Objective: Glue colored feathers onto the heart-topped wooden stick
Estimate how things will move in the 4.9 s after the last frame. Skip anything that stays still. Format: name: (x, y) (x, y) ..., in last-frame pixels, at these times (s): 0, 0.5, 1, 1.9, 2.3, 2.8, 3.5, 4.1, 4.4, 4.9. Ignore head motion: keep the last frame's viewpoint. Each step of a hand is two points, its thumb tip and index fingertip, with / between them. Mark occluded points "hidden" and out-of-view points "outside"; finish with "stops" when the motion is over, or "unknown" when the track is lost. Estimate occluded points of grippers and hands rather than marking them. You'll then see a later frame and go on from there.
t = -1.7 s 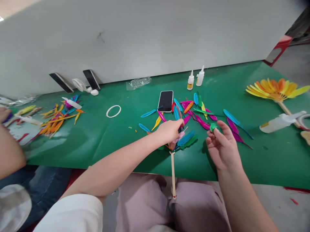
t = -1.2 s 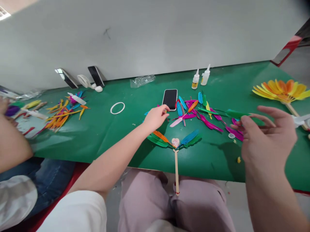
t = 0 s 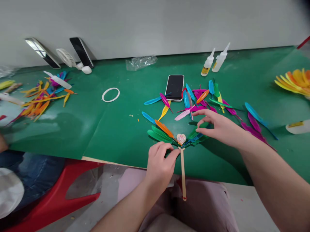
small blue feather: (148, 118) (148, 118) (148, 118) hidden hidden (154, 120) (157, 122) stops
left hand: (173, 152)/(180, 150) (174, 152)/(180, 147) (173, 152)/(181, 147) (158, 119)/(157, 111) (157, 122)/(158, 112) (156, 124)/(159, 115) (161, 119)/(159, 109) (157, 123)/(157, 110) (156, 125)/(158, 112) (150, 117)/(153, 110)
right hand: (196, 130)/(192, 116) (196, 128)/(192, 114) (198, 125)/(196, 112) (188, 143)/(179, 141) (186, 144)/(180, 145) stops

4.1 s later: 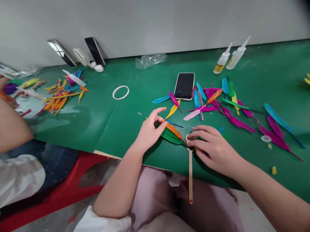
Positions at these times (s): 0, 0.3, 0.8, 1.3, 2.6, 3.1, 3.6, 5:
left hand: (165, 122)/(166, 109) (164, 124)/(167, 111) (159, 116)/(162, 109) (166, 122)/(166, 109) (158, 116)/(162, 107) (166, 121)/(165, 108) (169, 119)/(169, 108) (156, 122)/(154, 112)

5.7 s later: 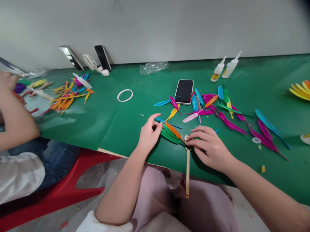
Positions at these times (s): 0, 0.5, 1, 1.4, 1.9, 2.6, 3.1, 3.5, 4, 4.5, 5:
left hand: (160, 123)/(160, 114) (185, 151)/(189, 146) (186, 152)/(191, 146) (187, 152)/(191, 148) (187, 151)/(192, 146) (192, 155)/(193, 146) (191, 155)/(193, 146) (191, 154)/(193, 145) (184, 146)/(188, 139) (188, 158)/(190, 156) (189, 159)/(191, 157)
right hand: (196, 144)/(187, 145) (218, 124)/(215, 112) (208, 127)/(210, 114) (209, 128)/(209, 114) (209, 128)/(210, 113) (210, 128)/(211, 111) (210, 127)/(211, 111) (232, 114)/(230, 106) (206, 144)/(198, 139) (196, 148)/(190, 144) (194, 148)/(189, 145)

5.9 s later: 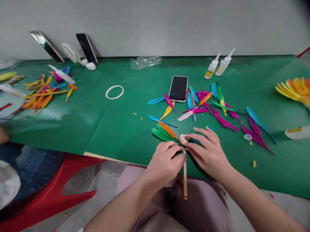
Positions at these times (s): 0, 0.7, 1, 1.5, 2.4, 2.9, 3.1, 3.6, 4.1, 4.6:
left hand: (185, 159)/(187, 158) (184, 159)/(187, 157) (184, 159)/(187, 156) (183, 159)/(186, 157) (184, 160)/(181, 157) (188, 106)/(183, 107) (173, 104)/(172, 105) (164, 107)/(164, 110) (159, 105)/(157, 107) (162, 106)/(161, 108)
right hand: (191, 146)/(185, 143) (192, 148)/(184, 144) (191, 149)/(183, 144) (191, 150)/(182, 145) (209, 136)/(212, 137) (238, 92)/(234, 96) (241, 87)/(240, 88) (263, 99)/(255, 101) (241, 104)/(241, 105) (247, 107)/(242, 112)

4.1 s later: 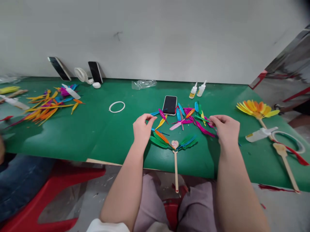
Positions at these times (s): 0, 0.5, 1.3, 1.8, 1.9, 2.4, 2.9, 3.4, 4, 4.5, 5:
magenta feather: hidden hidden (187, 121) (183, 121) (186, 119) (205, 108) (183, 121) (165, 127) (169, 129) (166, 132) (166, 133)
pale pink feather: (175, 126) (175, 126) (175, 126) (175, 126) (177, 126) (181, 127) stops
left hand: (155, 117)/(154, 119) (158, 118)/(157, 120) (160, 119)/(159, 121) (160, 118)/(157, 119) (159, 118)/(157, 116) (161, 120)/(162, 116) (174, 127)/(175, 123) (168, 127)/(165, 119) (173, 129)/(169, 126) (166, 129)/(166, 124) (165, 129)/(165, 126)
right hand: (210, 117)/(211, 117) (215, 119)/(214, 123) (191, 118)/(192, 118) (186, 123)/(182, 118) (189, 122)/(185, 114) (206, 112)/(206, 100) (180, 123)/(180, 116) (184, 126)/(182, 121) (175, 138)/(171, 127) (175, 138)/(169, 127) (177, 140)/(174, 141)

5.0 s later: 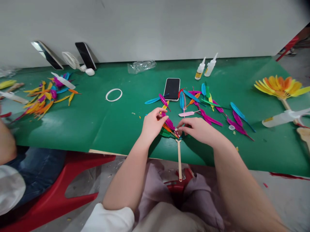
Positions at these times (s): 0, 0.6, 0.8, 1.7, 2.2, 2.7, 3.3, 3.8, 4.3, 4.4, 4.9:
magenta feather: (168, 121) (168, 122) (174, 118) (192, 119) (190, 122) (190, 121) (225, 98) (239, 118) (236, 120) (239, 118) (239, 118)
left hand: (167, 117)/(167, 113) (167, 117)/(167, 111) (174, 114)/(173, 103) (174, 129)/(175, 129) (179, 137)/(180, 137) (180, 139)/(180, 139) (178, 134)/(179, 134) stops
right hand: (180, 128)/(177, 130) (181, 132)/(176, 135) (181, 120)/(178, 112) (187, 121)/(191, 120) (186, 123)/(188, 119) (198, 110)/(197, 108) (232, 96)/(238, 92) (239, 111)/(238, 111) (230, 116)/(228, 113) (238, 113)/(236, 108) (237, 129)/(240, 123)

